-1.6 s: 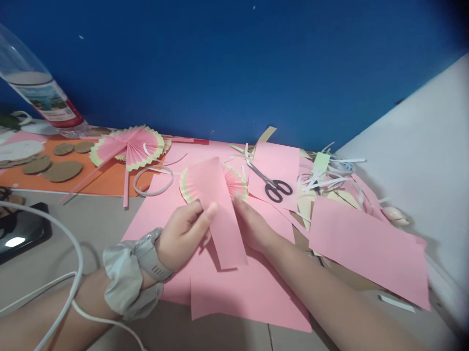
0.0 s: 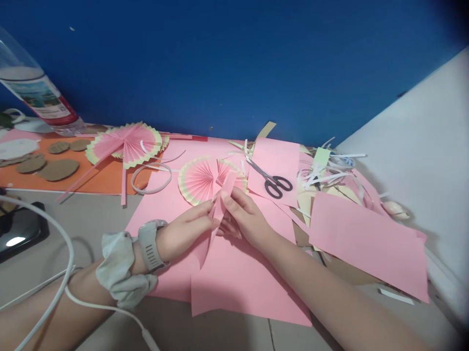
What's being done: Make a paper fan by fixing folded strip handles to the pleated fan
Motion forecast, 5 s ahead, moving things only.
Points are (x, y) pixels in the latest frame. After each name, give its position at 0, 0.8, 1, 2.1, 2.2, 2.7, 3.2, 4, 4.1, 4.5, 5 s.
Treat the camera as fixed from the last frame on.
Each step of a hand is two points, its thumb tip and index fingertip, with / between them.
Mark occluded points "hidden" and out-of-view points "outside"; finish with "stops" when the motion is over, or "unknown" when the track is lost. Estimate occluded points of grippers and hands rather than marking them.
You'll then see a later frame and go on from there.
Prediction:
pink paper strip: (216, 216) (215, 220) (215, 230) (214, 229) (212, 227) (220, 231) (222, 239) (226, 244) (226, 245) (225, 248) (226, 250)
left hand: (225, 220)/(231, 224) (231, 213)/(233, 230) (228, 210)/(230, 239) (224, 206)/(220, 223) (224, 208)/(218, 225) (218, 207)/(217, 221) (222, 205)/(218, 218) (222, 207)/(218, 223) stops
right hand: (224, 195)/(223, 207) (229, 187)/(233, 206) (226, 192)/(230, 208) (227, 196)/(231, 209) (226, 196)/(231, 210) (225, 202)/(234, 218) (222, 201)/(231, 215) (223, 205)/(237, 217) stops

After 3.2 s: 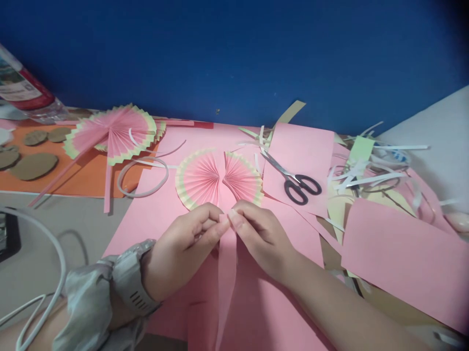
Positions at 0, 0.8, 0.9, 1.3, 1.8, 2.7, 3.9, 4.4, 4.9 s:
pink paper strip: (227, 268) (233, 277) (232, 279) (232, 285) (233, 288) (231, 286) (211, 234) (214, 228) (213, 224)
left hand: (228, 220)/(223, 234) (228, 223)/(223, 242) (230, 224)/(223, 245) (229, 226)/(223, 247) (231, 224)/(224, 248) (220, 216)/(217, 237) (188, 188)/(189, 207) (216, 206)/(201, 229) (214, 202)/(202, 225)
right hand: (229, 214)/(241, 232) (230, 219)/(249, 236) (231, 219)/(249, 237) (231, 220)/(248, 240) (232, 220)/(247, 241) (221, 225)/(243, 242) (213, 228)/(227, 238) (215, 226)/(234, 241) (216, 225)/(236, 238)

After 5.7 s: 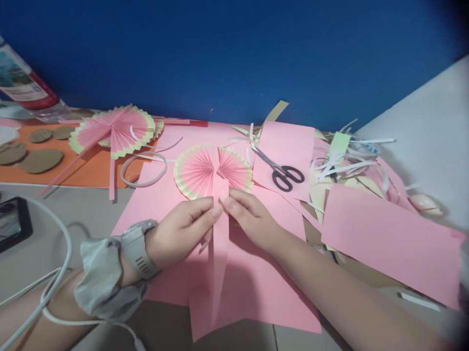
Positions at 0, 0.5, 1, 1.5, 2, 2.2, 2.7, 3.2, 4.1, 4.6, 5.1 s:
pink paper strip: (221, 239) (223, 253) (220, 255) (218, 250) (217, 237) (216, 228) (208, 213) (204, 204) (198, 196) (197, 195) (193, 194)
left hand: (224, 207)/(210, 229) (228, 217)/(210, 243) (229, 218)/(210, 244) (226, 214)/(208, 239) (223, 210)/(206, 230) (221, 202)/(207, 223) (206, 186)/(199, 211) (200, 181)/(193, 210) (187, 172)/(186, 202) (186, 171)/(182, 200) (179, 169)/(179, 195)
right hand: (222, 197)/(235, 216) (226, 194)/(238, 216) (227, 194)/(237, 215) (227, 191)/(243, 210) (221, 199)/(234, 216) (213, 206)/(226, 222) (206, 212)/(227, 227) (206, 210)/(231, 225) (209, 206)/(223, 219) (207, 205)/(222, 217) (205, 214)/(221, 223)

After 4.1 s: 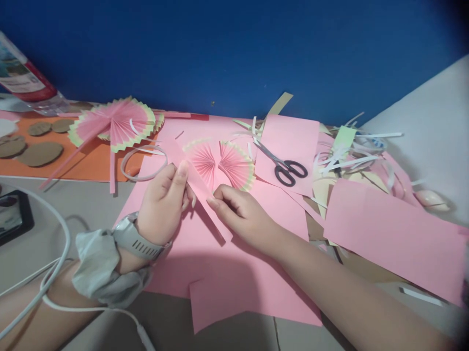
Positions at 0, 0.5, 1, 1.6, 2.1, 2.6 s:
pink paper strip: (199, 189) (198, 187) (194, 187) (192, 184) (191, 172) (205, 179)
left hand: (187, 164)/(187, 194) (186, 163)/(183, 193) (180, 161)/(180, 188) (179, 161)/(181, 188) (206, 175)/(194, 196) (224, 197)/(216, 219)
right hand: (210, 199)/(224, 213) (208, 198)/(224, 210) (206, 207)/(222, 216) (207, 205)/(222, 216) (213, 196)/(225, 212) (220, 192)/(225, 207)

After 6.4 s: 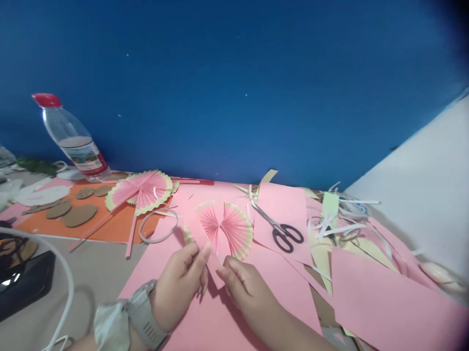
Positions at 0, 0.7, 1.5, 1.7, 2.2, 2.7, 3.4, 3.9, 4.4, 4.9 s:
pink paper strip: (206, 247) (213, 251) (223, 266) (226, 277) (225, 302) (224, 293) (242, 264) (249, 260) (252, 273) (223, 244)
left hand: (212, 245)/(204, 271) (220, 258)/(209, 287) (234, 294)/(227, 325) (238, 307)/(225, 334) (234, 289)/(234, 303) (233, 293)/(218, 333) (233, 282)/(227, 324) (217, 261)/(207, 297) (221, 267)/(203, 305) (201, 248)/(195, 281)
right hand: (219, 263)/(232, 286) (223, 263)/(231, 289) (228, 263)/(241, 288) (230, 262)/(239, 285) (228, 263)/(229, 274) unknown

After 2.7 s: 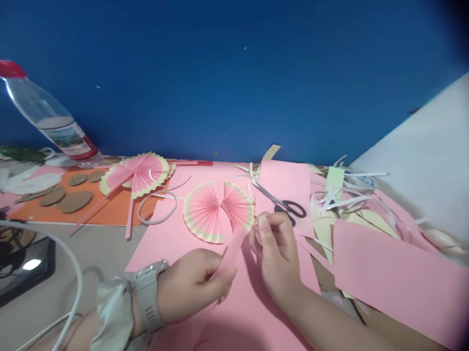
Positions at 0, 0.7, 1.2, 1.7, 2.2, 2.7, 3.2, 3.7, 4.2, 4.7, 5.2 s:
pink paper strip: (226, 268) (244, 240) (251, 236) (254, 248) (223, 222) (256, 239) (273, 252) (242, 257) (240, 258) (222, 243) (224, 251)
left hand: (235, 267)/(222, 303) (235, 257)/(230, 295) (217, 238)/(209, 272) (222, 243)/(205, 279) (201, 226)/(196, 258) (226, 247)/(220, 282) (205, 230)/(211, 246) (235, 268)/(228, 258) (238, 266)/(234, 254) (224, 238)/(214, 252) (222, 248)/(213, 265)

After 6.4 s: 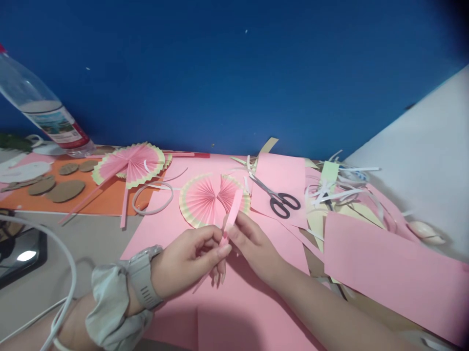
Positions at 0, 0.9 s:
left hand: (232, 245)/(227, 256) (222, 237)/(220, 261)

